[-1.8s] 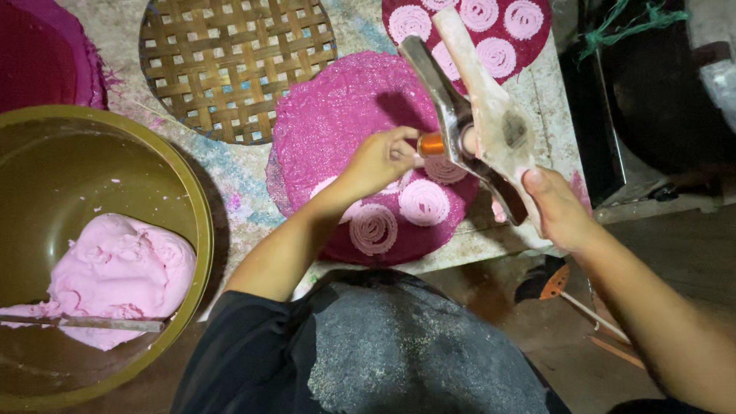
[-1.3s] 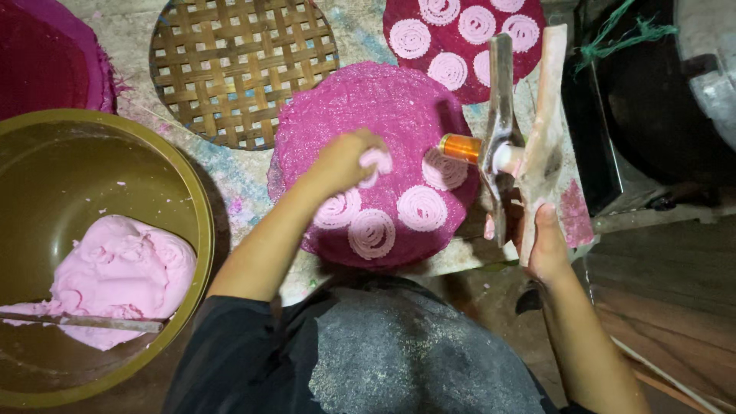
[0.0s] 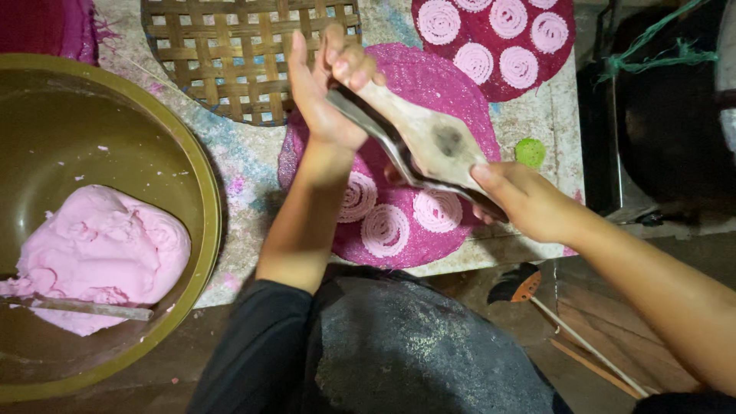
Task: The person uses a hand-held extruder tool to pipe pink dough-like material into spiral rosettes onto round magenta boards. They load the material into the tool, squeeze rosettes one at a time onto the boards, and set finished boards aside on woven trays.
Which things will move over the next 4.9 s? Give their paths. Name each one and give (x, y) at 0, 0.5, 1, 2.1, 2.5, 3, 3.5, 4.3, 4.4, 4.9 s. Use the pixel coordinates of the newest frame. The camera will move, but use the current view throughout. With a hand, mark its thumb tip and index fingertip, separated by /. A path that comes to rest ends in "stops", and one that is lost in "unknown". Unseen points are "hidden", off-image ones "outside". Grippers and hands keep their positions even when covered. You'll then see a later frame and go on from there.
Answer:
two-handled dough extruder with orange nozzle: (428, 147) (436, 145) (435, 147) (417, 123) (434, 165) (490, 177) (491, 175) (527, 200) (537, 204) (560, 219)
left hand: (294, 33)/(328, 63) (295, 23)/(333, 53) (297, 27)/(336, 53) outside/(313, 6) (310, 32)/(344, 53) (417, 31)/(462, 22) (430, 187)/(438, 159) (404, 149)/(419, 149) (404, 154)/(422, 152) (343, 93)/(320, 51)
right hand: (477, 169)/(480, 206) (486, 164)/(483, 201) (485, 167)/(480, 205) (463, 144)/(463, 178) (483, 185)/(478, 225) (539, 204)/(512, 238) (537, 214)/(505, 236) (549, 251)/(508, 235) (555, 254)/(515, 236) (576, 273)/(538, 241)

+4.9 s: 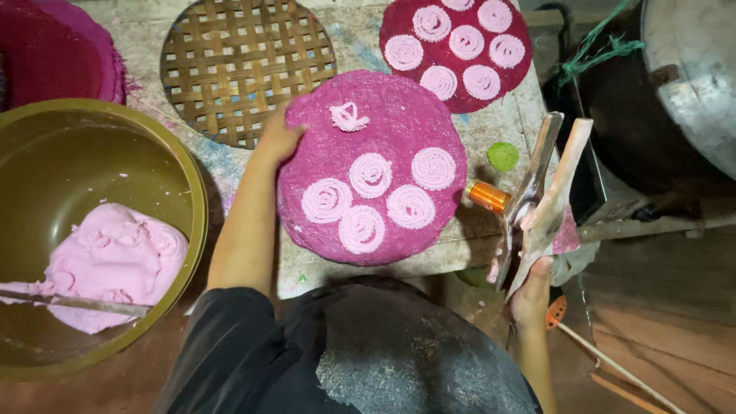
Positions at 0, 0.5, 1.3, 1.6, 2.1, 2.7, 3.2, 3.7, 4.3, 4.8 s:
two-handled dough extruder with orange nozzle: (531, 209) (497, 191) (421, 179) (364, 192) (359, 187) (344, 177) (340, 172) (364, 161) (373, 202) (408, 213)
round magenta cloth-covered board: (371, 167) (373, 184) (367, 178) stops
left hand: (316, 112)/(295, 80) (299, 207)/(288, 164) (210, 208)/(209, 146) (254, 122)/(287, 139) (259, 129)/(285, 149) (233, 110)/(262, 130) (228, 100)/(259, 120) (265, 95)/(290, 112) (275, 125)/(301, 140) (323, 225)/(330, 193)
right hand: (552, 259)/(517, 235) (530, 233)/(485, 226) (463, 209)/(434, 223) (416, 194)/(416, 237) (393, 196)/(405, 204) (387, 191)/(401, 204) (382, 183)/(396, 201) (405, 171)/(421, 189) (426, 220)/(430, 247) (449, 245)/(442, 265)

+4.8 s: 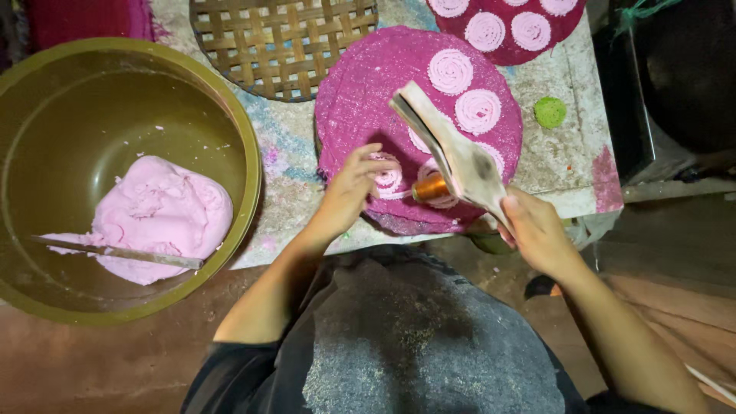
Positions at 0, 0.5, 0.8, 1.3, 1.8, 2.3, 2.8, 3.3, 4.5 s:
two-handled dough extruder with orange nozzle: (462, 167) (470, 132) (534, 156) (585, 169) (338, 292) (93, 275) (157, 184) (113, 196) (3, 241)
long metal knife: (121, 253) (121, 253) (121, 253) (121, 253) (121, 253) (121, 253) (121, 253) (121, 253) (141, 242)
left hand: (371, 180)/(378, 147) (403, 154)/(403, 117) (379, 154)/(395, 115) (376, 150)/(396, 122) (490, 261)/(498, 234) (75, 269)/(97, 243) (174, 226)/(184, 204) (135, 216)/(123, 199) (36, 229)/outside
right hand: (508, 197)/(496, 220) (497, 170)/(489, 189) (564, 204)/(524, 197) (603, 221)/(557, 211) (453, 283)/(463, 197) (227, 295)/(258, 263) (168, 203)/(101, 129) (135, 197)/(108, 166) (174, 237)/(174, 230)

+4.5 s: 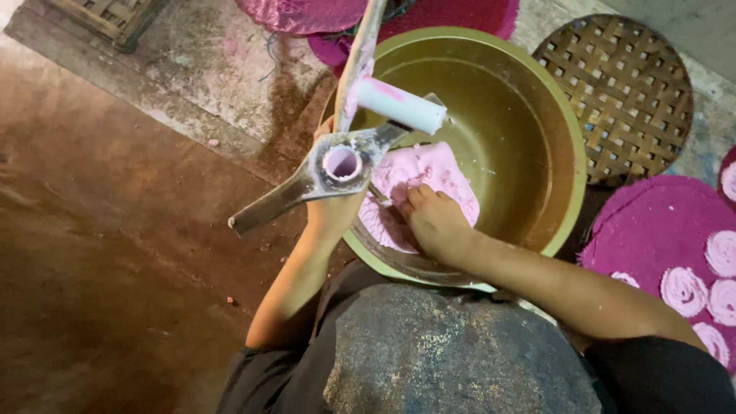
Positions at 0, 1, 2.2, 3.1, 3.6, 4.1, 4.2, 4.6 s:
two-handled dough extruder with orange nozzle: (347, 149) (376, 148) (402, 133) (384, 128) (380, 126) (382, 121) (346, 93) (360, 65)
long metal knife: (382, 200) (504, 240) (488, 165) (478, 173) (482, 167) (457, 131) (453, 124) (423, 171)
left hand: (374, 157)/(350, 125) (395, 165)/(373, 120) (408, 159)/(403, 126) (399, 135)/(395, 90) (398, 135)/(392, 95) (399, 131)/(397, 101) (379, 105)/(382, 89) (390, 81)/(373, 50)
right hand: (408, 215)/(407, 208) (531, 250)/(512, 243) (586, 210)/(566, 180) (572, 233)/(554, 172) (569, 235)/(544, 174) (495, 205)/(486, 179) (520, 181)/(520, 146) (458, 197)/(450, 166)

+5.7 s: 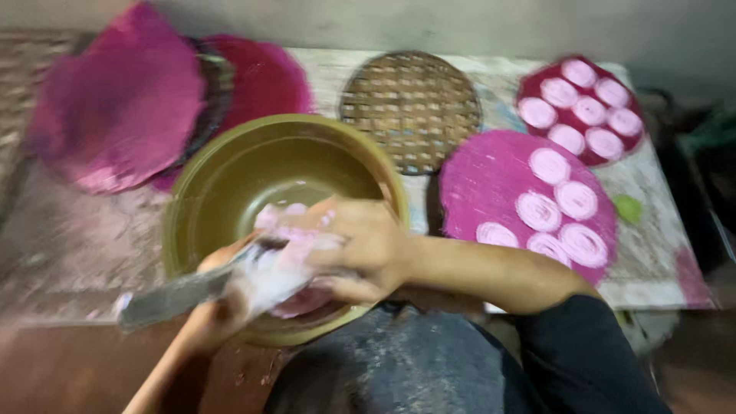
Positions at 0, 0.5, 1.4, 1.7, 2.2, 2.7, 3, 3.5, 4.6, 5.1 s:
two-handled dough extruder with orange nozzle: (259, 276) (352, 257) (668, 226) (580, 252) (557, 207) (555, 196) (565, 204) (567, 204) (589, 179) (574, 184)
round magenta cloth-covered board: (529, 213) (529, 213) (510, 219) (523, 217) stops
left hand: (281, 285)/(277, 260) (298, 265)/(293, 243) (448, 229)/(423, 200) (511, 171)/(546, 143) (484, 145)/(496, 138) (478, 121)/(494, 125) (483, 134)/(499, 137) (482, 133)/(501, 137) (521, 96)/(554, 97) (475, 111)/(533, 106)
right hand: (322, 282)/(306, 261) (476, 295)/(409, 202) (711, 295)/(626, 255) (645, 272)/(570, 296) (604, 227)/(575, 261) (599, 217)/(571, 246) (611, 224)/(589, 259) (614, 225)/(602, 267) (642, 204)/(595, 209) (626, 210)/(593, 228)

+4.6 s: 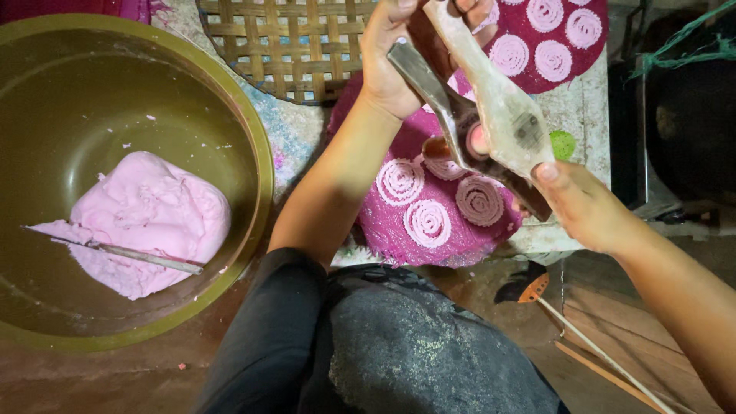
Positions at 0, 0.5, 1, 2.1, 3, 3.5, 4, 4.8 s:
two-handled dough extruder with orange nozzle: (489, 132) (480, 131) (453, 129) (526, 110) (554, 196) (565, 200) (510, 169) (429, 148)
round magenta cloth-covered board: (425, 167) (425, 167) (425, 167) (425, 167) (425, 167) (435, 161) (437, 150) (437, 150)
left hand: (405, 0)/(452, 5) (349, 20)/(434, 15) outside/(389, 14) (395, 107)/(397, 90) (389, 199)/(386, 193) (333, 122)/(321, 97) (349, 192)/(303, 162) (310, 47)/(349, 72)
right hand: (545, 168)/(502, 162) (536, 164)/(505, 177) (496, 157)/(469, 164) (582, 171)/(523, 145) (578, 256)/(526, 207) (592, 263)/(535, 212) (553, 222)/(505, 203) (471, 166)/(465, 196)

